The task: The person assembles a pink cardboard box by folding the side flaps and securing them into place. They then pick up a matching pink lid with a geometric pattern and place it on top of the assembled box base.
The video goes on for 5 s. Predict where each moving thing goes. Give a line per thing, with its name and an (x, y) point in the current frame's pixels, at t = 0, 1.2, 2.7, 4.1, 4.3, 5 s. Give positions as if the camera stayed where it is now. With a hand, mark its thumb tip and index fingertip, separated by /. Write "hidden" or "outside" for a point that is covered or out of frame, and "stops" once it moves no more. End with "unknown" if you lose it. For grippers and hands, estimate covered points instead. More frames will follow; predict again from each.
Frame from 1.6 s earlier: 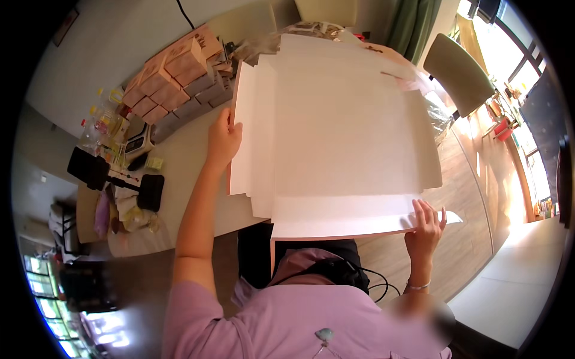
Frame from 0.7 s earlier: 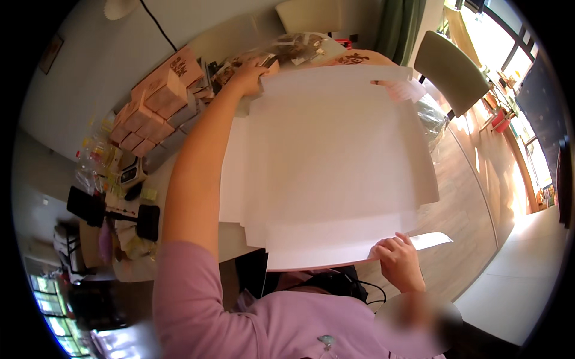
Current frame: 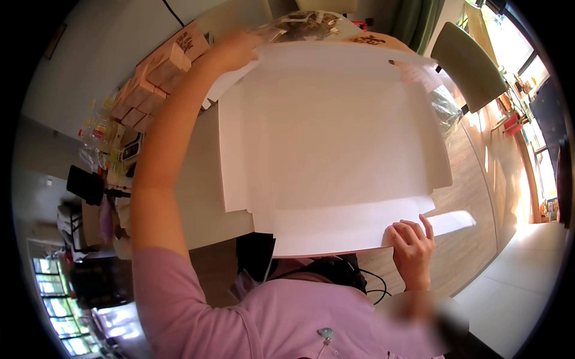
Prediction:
pink cardboard box blank with white interior: (336, 136) (327, 150) (328, 155) (323, 159) (322, 140) (332, 146)
left hand: (251, 57)/(253, 47) outside (247, 206)/(236, 191) (246, 205)/(236, 184) (235, 192)/(232, 181) (263, 259)/(233, 215)
right hand: (396, 233)/(393, 229) (388, 242)/(367, 215) (437, 168)/(438, 165) (424, 182)/(423, 175) (426, 168)/(423, 163) (470, 216)/(467, 212)

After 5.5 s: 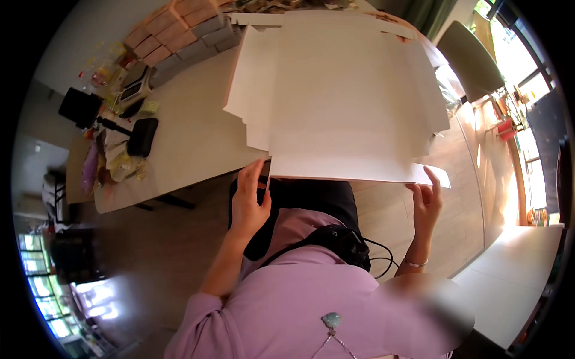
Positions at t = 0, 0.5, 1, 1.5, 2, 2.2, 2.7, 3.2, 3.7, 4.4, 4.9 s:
pink cardboard box blank with white interior: (346, 83) (347, 80) (346, 78) (344, 73) (342, 74) (343, 73) stops
left hand: (265, 190)/(261, 161) (238, 171)/(245, 170) (272, 165)/(272, 164) (299, 159)/(304, 152) (302, 158)/(307, 154) (304, 149)/(306, 147) (305, 119)/(301, 120) (308, 119)/(300, 117) (311, 142)/(305, 124) (311, 132)/(301, 119) (307, 131)/(300, 120)
right hand: (417, 186)/(426, 168) (427, 169)/(434, 157) (404, 169)/(407, 161) (384, 163)/(385, 157) (375, 169)/(382, 166) (377, 163)/(385, 161) (378, 128)/(383, 132) (371, 128)/(379, 129) (387, 147)/(381, 140) (387, 143)/(391, 132) (455, 154)/(461, 141)

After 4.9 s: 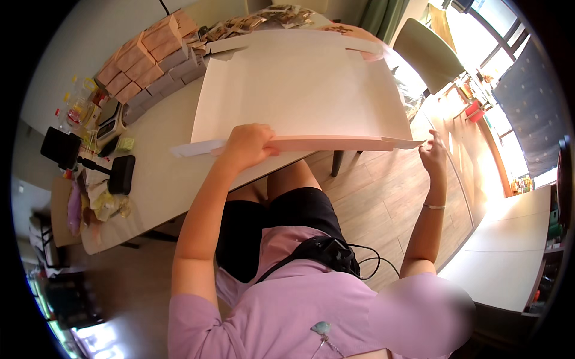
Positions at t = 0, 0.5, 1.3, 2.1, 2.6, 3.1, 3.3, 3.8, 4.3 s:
left hand: (275, 152)/(267, 143) (272, 151)/(268, 145) (272, 155)/(267, 151) (273, 162)/(274, 159) (275, 164)/(274, 160) (283, 165)/(275, 160) (283, 165)/(275, 159) (286, 164)/(278, 160) (284, 170)/(287, 155)
right hand: (422, 146)/(426, 133) (321, 156)/(320, 137) (404, 136)/(410, 144) (434, 133)/(436, 131) (401, 119)/(403, 118) (379, 131)/(384, 118) (377, 133)/(384, 119) (389, 137)/(399, 127) (298, 166)/(298, 152)

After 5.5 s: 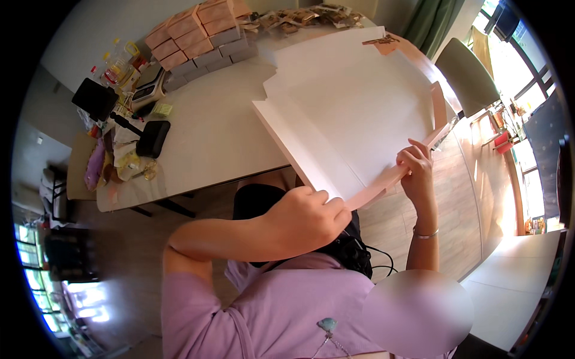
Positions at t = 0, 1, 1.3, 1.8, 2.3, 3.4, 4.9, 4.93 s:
pink cardboard box blank with white interior: (355, 112) (359, 123) (353, 115) (350, 117) (349, 113) (334, 117) stops
left hand: (327, 219)/(336, 211) (328, 215)/(337, 210) (318, 177)/(314, 137) (265, 138)/(258, 112) (275, 77)/(277, 83) (273, 108)/(271, 88) (272, 102)/(268, 86) (271, 102)/(267, 86)
right hand: (407, 167)/(403, 163) (424, 148)/(424, 147) (421, 143)/(414, 138) (418, 139)/(412, 136) (414, 129)/(412, 113) (399, 121)/(403, 104) stops

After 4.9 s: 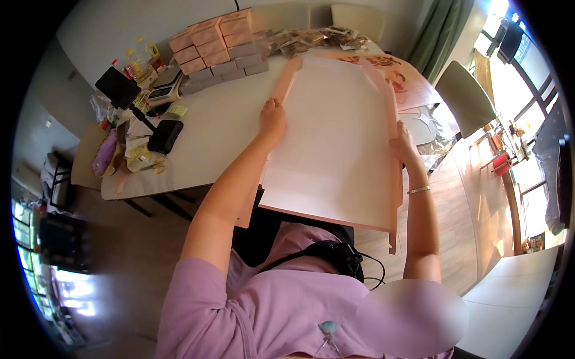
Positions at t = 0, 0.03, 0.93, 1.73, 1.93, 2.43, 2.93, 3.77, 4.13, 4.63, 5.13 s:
left hand: (280, 115)/(278, 100) (280, 115)/(277, 100) (284, 132)/(294, 108) (287, 100)/(285, 99) (287, 95)/(286, 95) (289, 94)/(287, 91) (295, 84)/(295, 81) (283, 114)/(286, 92) (284, 119)/(293, 99) (285, 112)/(288, 102) (281, 124)/(283, 109)

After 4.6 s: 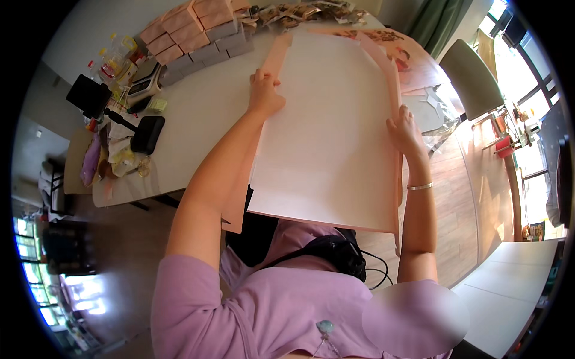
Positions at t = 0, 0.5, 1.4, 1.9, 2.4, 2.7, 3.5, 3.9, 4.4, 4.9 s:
pink cardboard box blank with white interior: (331, 115) (329, 115) (329, 115) (331, 117) (329, 115) (330, 116) (330, 122) (339, 124) (334, 123) (331, 121)
left hand: (273, 95)/(275, 83) (269, 109)/(270, 92) (262, 127)/(262, 100) (261, 141)/(266, 104) (261, 122)/(258, 97) (267, 125)/(260, 103) (271, 121)/(271, 118) (277, 124)/(277, 119) (271, 132)/(272, 120) (279, 123)/(279, 115)
right hand: (391, 120)/(404, 106) (388, 120)/(400, 111) (387, 119)/(398, 108) (387, 120)/(399, 109) (392, 118)/(398, 109) (393, 118)/(401, 109) (396, 139)/(393, 117) (401, 141)/(404, 137) (396, 135)/(397, 135) (391, 142)/(390, 125)

